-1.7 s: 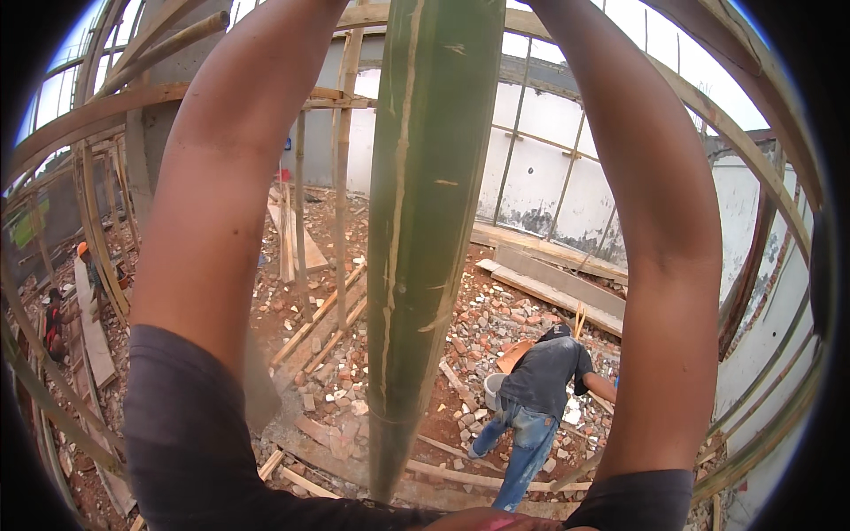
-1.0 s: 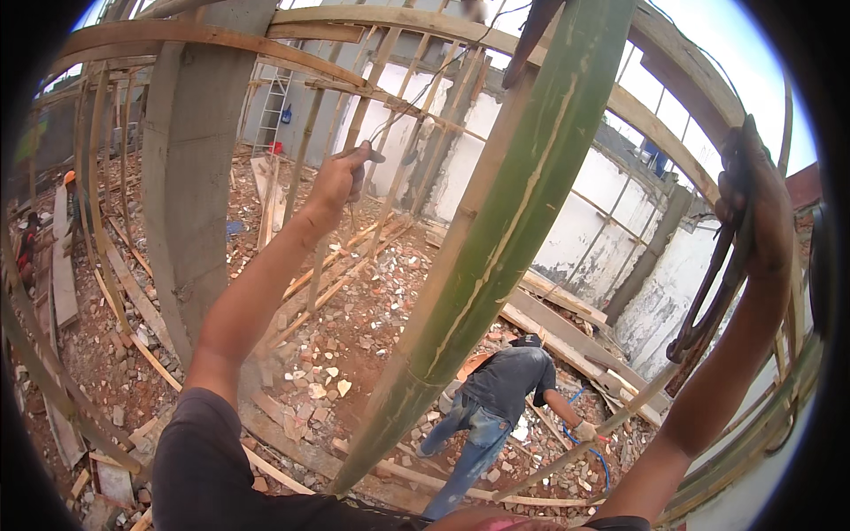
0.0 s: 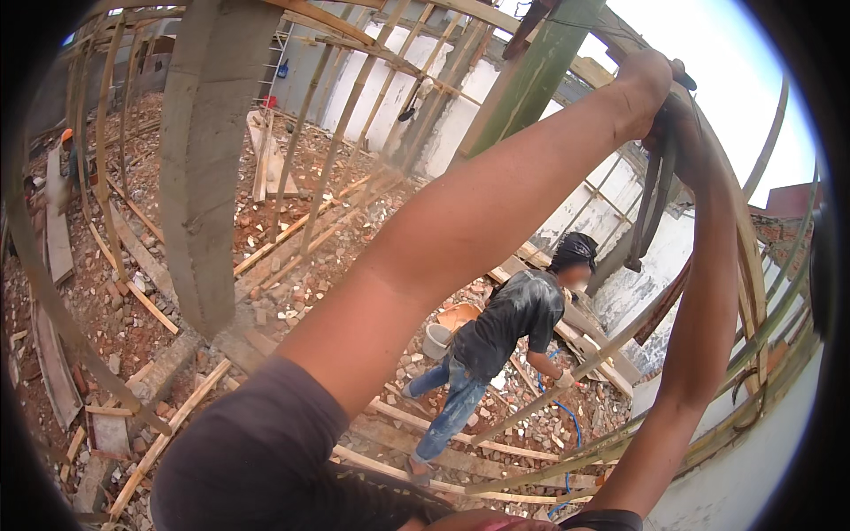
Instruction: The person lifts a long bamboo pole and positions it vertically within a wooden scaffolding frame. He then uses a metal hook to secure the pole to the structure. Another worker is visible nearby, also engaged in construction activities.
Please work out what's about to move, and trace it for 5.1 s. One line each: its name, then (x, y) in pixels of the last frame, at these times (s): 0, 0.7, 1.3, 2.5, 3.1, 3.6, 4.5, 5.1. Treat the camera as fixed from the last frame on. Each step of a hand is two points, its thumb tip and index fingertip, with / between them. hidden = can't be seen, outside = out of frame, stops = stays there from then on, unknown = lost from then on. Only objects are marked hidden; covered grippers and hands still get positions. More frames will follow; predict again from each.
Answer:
long-handled metal pincers: (653, 192) (676, 182) (666, 98) (645, 124) (589, 144) (602, 140) (624, 134) (611, 148)
thin dark tie wire: (598, 29) (603, 50) (603, 10) hidden (570, 116) (552, 106) (525, 92) (557, 62)
left hand: (674, 64)/(692, 87) (665, 129)/(650, 112) (639, 71)/(650, 96) (534, 22)/(526, 27) outside (524, 118)/(507, 93) (564, 28)/(553, 45) (637, 17)/(629, 1)
right hand: (662, 90)/(646, 98) (613, 63)/(636, 73) (638, 5)/(650, 14) (638, 41)/(646, 53) (605, 55)/(592, 75) outside (619, 52)/(617, 40) (583, 37)/(575, 37)

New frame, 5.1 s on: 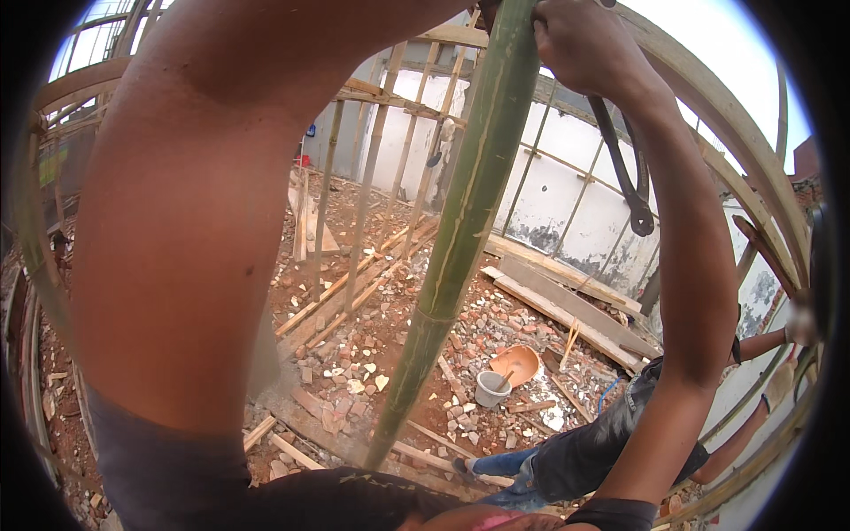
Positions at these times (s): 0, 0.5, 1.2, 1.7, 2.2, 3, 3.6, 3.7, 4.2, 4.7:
long-handled metal pincers: (619, 153) (589, 149) (656, 148) (560, 150) (544, 199) (677, 142) (636, 191) (640, 196) (610, 246) (625, 177)
thin dark tie wire: (520, 58) (539, 7) (540, 40) (566, 30) (603, 20) (633, 24) hidden hidden hidden hidden
right hand: (539, 14)/(532, 20) outside (605, 35)/(611, 39) (495, 15)/(505, 16) (532, 27)/(549, 13) outside/(648, 2) (634, 67)/(646, 78) (630, 68)/(644, 79) (655, 138)/(654, 137) (635, 70)/(632, 66)

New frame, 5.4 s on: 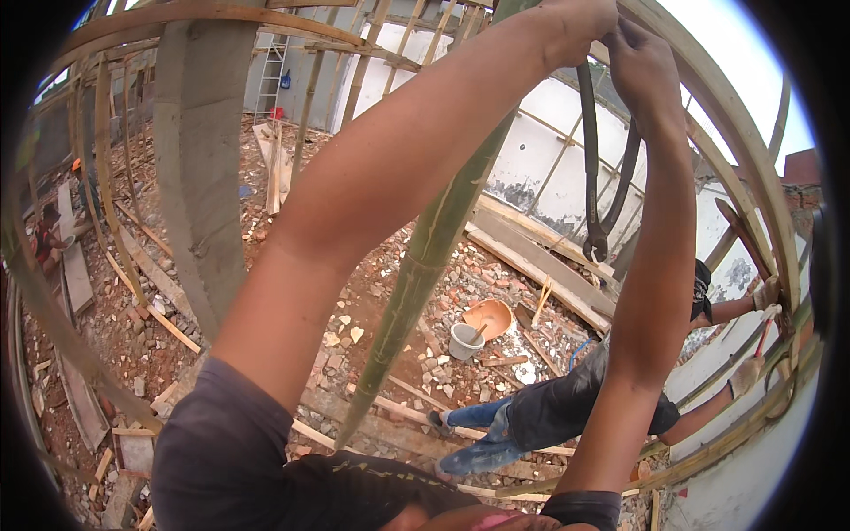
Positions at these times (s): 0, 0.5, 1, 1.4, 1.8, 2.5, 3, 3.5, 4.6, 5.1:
long-handled metal pincers: (604, 173) (615, 231) (628, 228) (643, 229) (647, 226) (654, 151) (601, 126) (631, 135) (644, 139) (655, 122)
left hand: outside/(616, 17) outside/(618, 1) outside outside outside/(609, 13) (583, 5)/(596, 22) (584, 13)/(591, 18) (610, 12)/(620, 25) (615, 9)/(634, 18) (600, 9)/(628, 23)
right hand: (605, 23)/(604, 25) (599, 38)/(593, 36) (587, 37)/(598, 34) (582, 35)/(598, 37) (601, 36)/(595, 31) outside/(601, 3) outside outside outside outside

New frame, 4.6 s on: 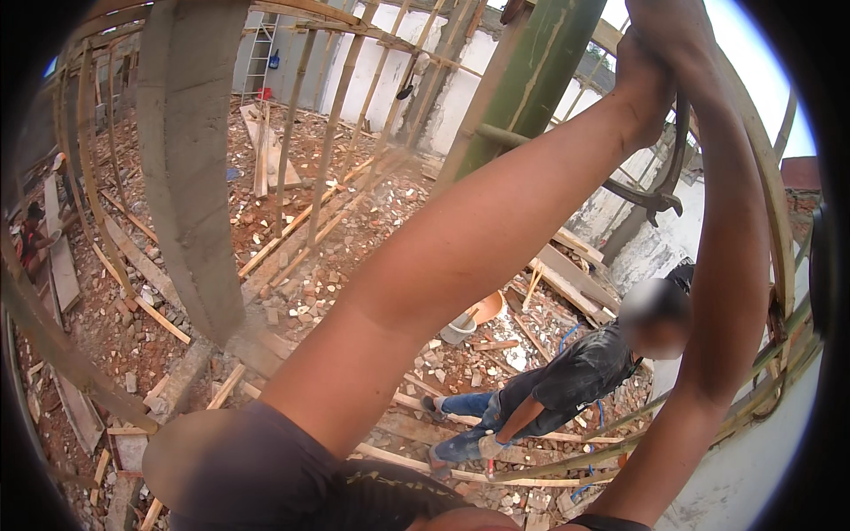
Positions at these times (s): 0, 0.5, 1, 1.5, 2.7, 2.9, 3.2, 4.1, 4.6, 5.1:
long-handled metal pincers: (672, 159) (682, 142) (666, 136) (676, 150) (702, 191) (696, 168) (709, 193) (679, 198) (691, 217) (632, 342)
left hand: (664, 25)/(678, 35) (644, 20)/(670, 39) (644, 27)/(655, 35) (655, 34)/(671, 52) (651, 16)/(663, 49) (643, 2)/(636, 41) outside/(649, 42) (633, 21)/(640, 44) (653, 84)/(636, 66) (513, 385)/(501, 309)
right hand: outside (649, 2)/outside outside outside (706, 53)/(695, 38) (702, 40)/(696, 24) (657, 9)/outside (640, 4)/(643, 15) (644, 16)/(641, 35) (756, 236)/(733, 232)

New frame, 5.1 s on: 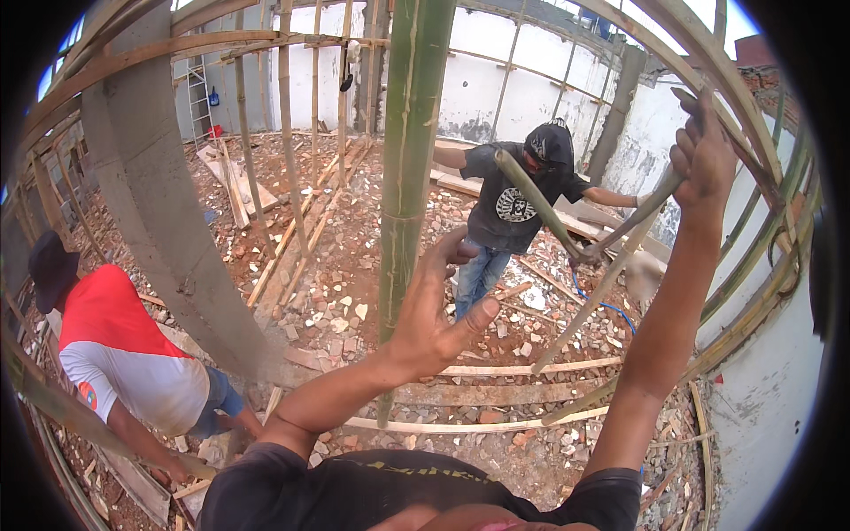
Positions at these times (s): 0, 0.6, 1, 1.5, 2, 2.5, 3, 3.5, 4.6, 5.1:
long-handled metal pincers: (618, 232) (489, 396) (479, 326) (602, 172) outside outside outside outside outside (520, 12)
left hand: (490, 295)/(461, 231) (462, 393)/(474, 376) (488, 319)/(509, 313) outside outside outside outside outside outside outside
right hand: (703, 89)/(681, 95) (557, 345)/(518, 337) (488, 371)/(457, 330) (592, 185)/(569, 172) (600, 15)/outside outside outside outside (528, 23)/(544, 14) outside/(532, 11)

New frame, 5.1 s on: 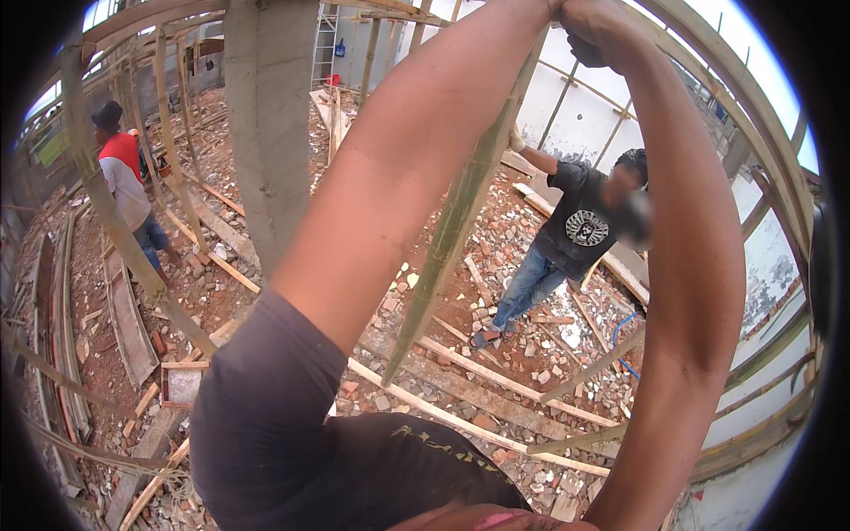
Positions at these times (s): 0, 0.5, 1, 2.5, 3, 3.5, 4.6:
long-handled metal pincers: (579, 40) (572, 15) (599, 5) (573, 7) (592, 21) (627, 40) (569, 5)
left hand: outside outside outside/(596, 2) (543, 16)/(540, 37) (587, 6)/(579, 22) outside/(612, 6) (534, 27)/(534, 48)
right hand: (573, 23)/(586, 40) (588, 19)/(565, 15) (602, 36)/(609, 50) (566, 41)/(552, 38) (610, 39)/(585, 29) (604, 56)/(622, 42) (556, 48)/(549, 44)

